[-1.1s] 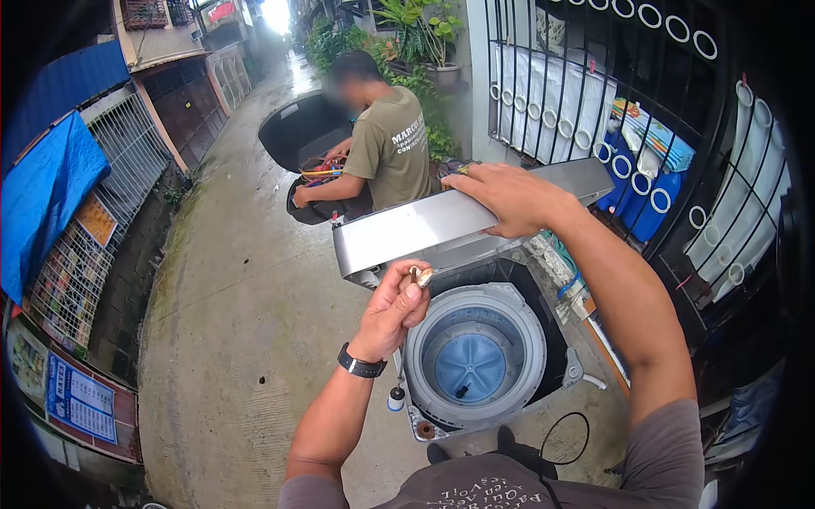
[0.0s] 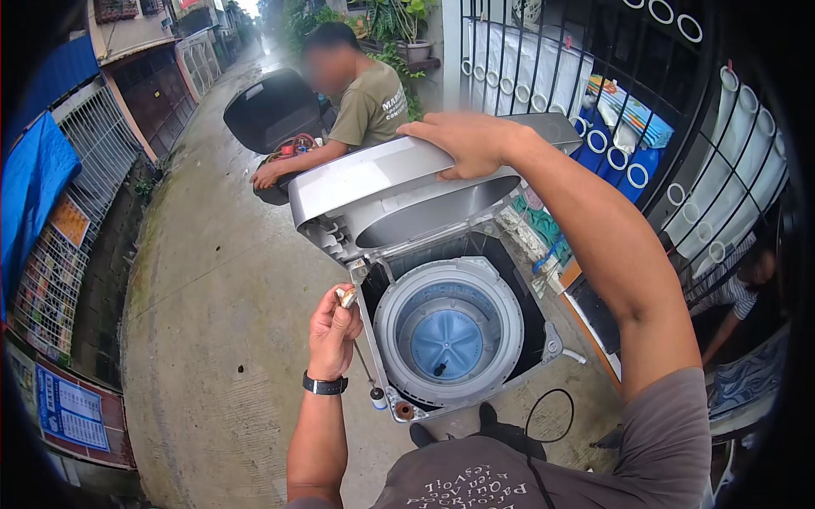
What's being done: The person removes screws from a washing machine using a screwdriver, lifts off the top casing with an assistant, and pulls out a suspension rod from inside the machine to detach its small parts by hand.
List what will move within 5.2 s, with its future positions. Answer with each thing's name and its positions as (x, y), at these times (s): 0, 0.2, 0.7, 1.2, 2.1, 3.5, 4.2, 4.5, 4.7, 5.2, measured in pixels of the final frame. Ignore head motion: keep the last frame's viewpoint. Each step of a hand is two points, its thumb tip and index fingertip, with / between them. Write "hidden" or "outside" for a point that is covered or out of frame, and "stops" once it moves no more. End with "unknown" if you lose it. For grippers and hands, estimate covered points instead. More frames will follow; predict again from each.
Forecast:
silver washing machine top casing: (427, 188) (425, 190) (421, 189) (422, 189) (413, 173) stops
metal suspension rod with plastic end caps: (360, 351) (363, 349) (365, 358) (380, 367) (384, 358) (449, 337) (461, 328) (458, 328) (461, 331) (448, 341)
left hand: (342, 308)/(353, 285) (353, 311)/(363, 289) (349, 326)/(358, 306) (382, 327)/(393, 310) (392, 321)/(400, 307) (462, 330)/(467, 331) (478, 323)/(484, 312) (471, 323)/(476, 309) (470, 326)/(478, 321) (448, 341)/(453, 341)
right hand: (444, 176)/(407, 132) (445, 175)/(405, 130) (442, 172)/(402, 128) (445, 170)/(419, 124) (438, 238)/(454, 196) (482, 327)/(480, 303) (491, 324)/(479, 295) (483, 324)/(478, 295) (489, 325)/(475, 303) (466, 347)/(457, 316)

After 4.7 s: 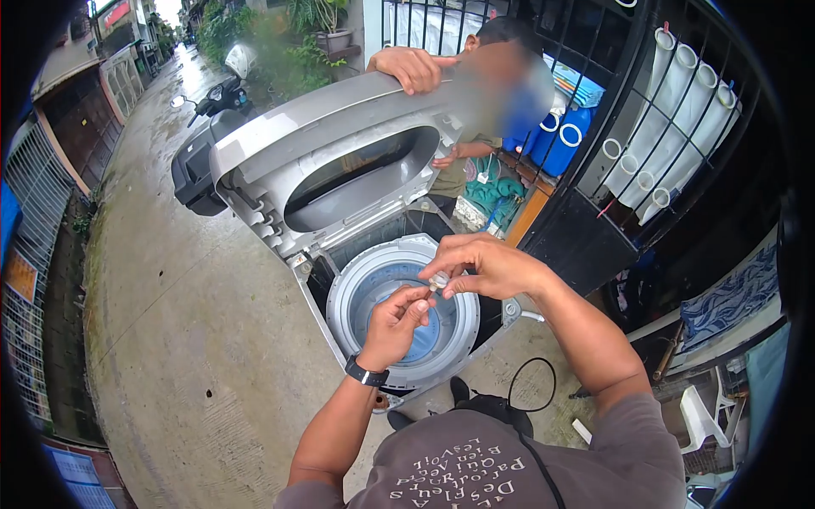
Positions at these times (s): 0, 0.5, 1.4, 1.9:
metal suspension rod with plastic end caps: (418, 308) (406, 321) (372, 337) (363, 332)
left hand: (426, 302)/(432, 295) (406, 321)/(411, 320) (378, 340)/(374, 323) (372, 332)/(367, 319)
right hand: (446, 296)/(427, 276) (427, 323)/(411, 293) (388, 343)/(374, 319) (384, 324)/(380, 314)

